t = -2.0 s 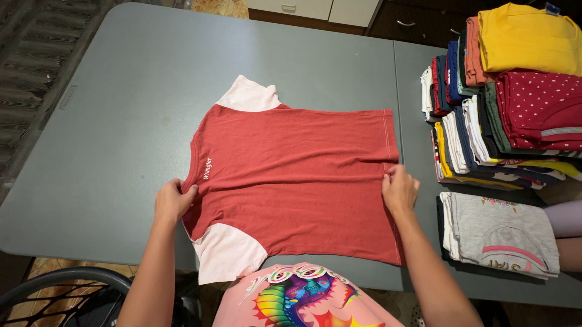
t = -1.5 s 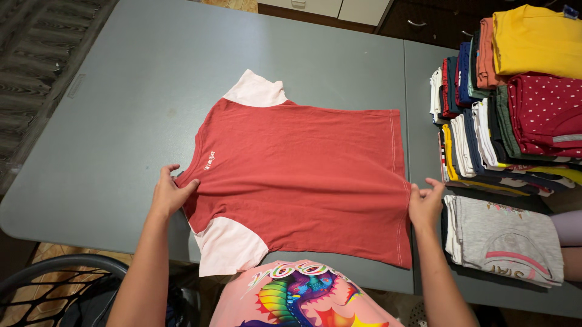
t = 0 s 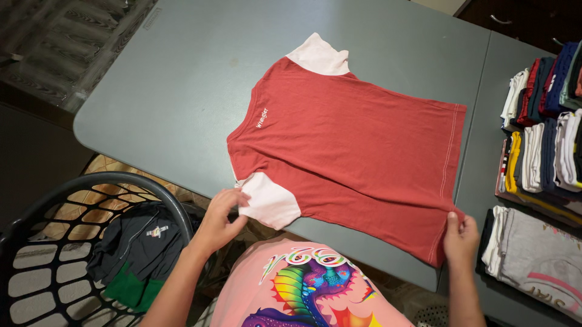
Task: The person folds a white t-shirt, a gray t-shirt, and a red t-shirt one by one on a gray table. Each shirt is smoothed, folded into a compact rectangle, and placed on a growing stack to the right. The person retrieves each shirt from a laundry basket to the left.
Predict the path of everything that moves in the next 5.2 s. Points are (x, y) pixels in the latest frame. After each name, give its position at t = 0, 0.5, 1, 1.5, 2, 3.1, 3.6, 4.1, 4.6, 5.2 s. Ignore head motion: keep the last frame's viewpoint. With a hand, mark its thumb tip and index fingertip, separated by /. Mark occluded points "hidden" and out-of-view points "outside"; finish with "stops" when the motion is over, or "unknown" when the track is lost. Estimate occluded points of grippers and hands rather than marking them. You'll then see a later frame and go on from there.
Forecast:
left hand: (244, 215)/(243, 206) (244, 210)/(229, 203) (215, 167)/(215, 170) (227, 181)/(214, 169) (277, 177)/(268, 150) (297, 104)/(277, 79) (324, 85)/(307, 60) (294, 166)/(277, 138) (251, 191)/(246, 159) (234, 218)/(238, 208)
right hand: (452, 214)/(451, 215) (454, 227)/(447, 236) (458, 234)/(460, 238) (444, 243)/(457, 242) (385, 207)/(398, 190) (415, 131)/(436, 118) (407, 106)/(431, 91) (381, 201)/(404, 184) (388, 245)/(403, 222) (422, 256)/(421, 237)

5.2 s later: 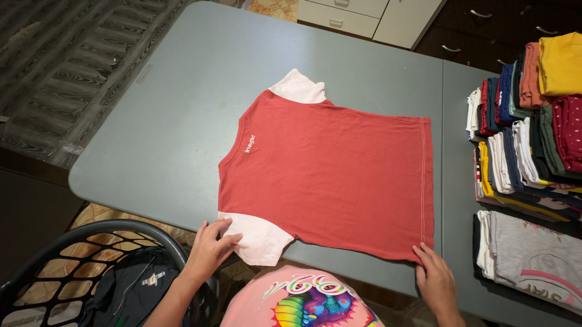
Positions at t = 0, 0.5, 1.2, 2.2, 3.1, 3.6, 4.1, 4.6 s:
red t-shirt with pale pink sleeves: (326, 177) (326, 176) (332, 164) (329, 167) (329, 175) (330, 186) stops
left hand: (233, 247)/(237, 235) (236, 237)/(235, 233) (233, 152)/(226, 155) (236, 183)/(224, 169) (224, 194)/(219, 184) (264, 208)/(260, 187) (292, 189)/(275, 166) (263, 161)/(246, 143)
right hand: (420, 266)/(416, 247) (427, 263)/(422, 254) (432, 192)/(426, 198) (420, 211)/(434, 212) (436, 224)/(443, 230) (407, 217)/(417, 207) (388, 190)/(396, 179) (405, 166)/(417, 153)

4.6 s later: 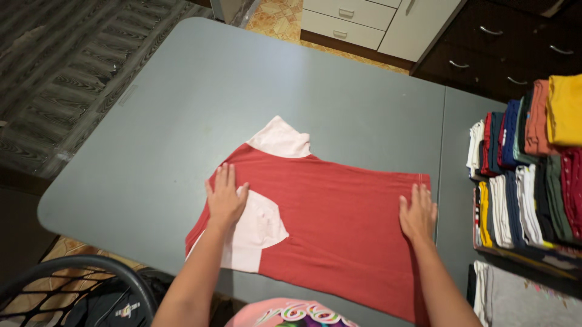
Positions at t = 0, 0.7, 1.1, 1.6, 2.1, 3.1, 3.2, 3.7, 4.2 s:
red t-shirt with pale pink sleeves: (316, 227) (318, 221) (320, 222) (310, 242) (314, 242) (312, 231) stops
left hand: (248, 186)/(231, 165) (271, 130)/(262, 117) (269, 130)/(269, 131) (217, 228)/(220, 229) (223, 174)/(230, 165) (256, 188)/(236, 165) (256, 188)/(236, 165) (312, 208)/(304, 180) (250, 183)/(228, 161)
right hand: (403, 197)/(417, 183) (426, 181)/(430, 177) (436, 186)/(440, 183) (436, 262)/(440, 253) (423, 219)/(422, 214) (429, 224)/(434, 210) (434, 225)/(441, 213) (321, 211)/(327, 189) (396, 219)/(418, 205)

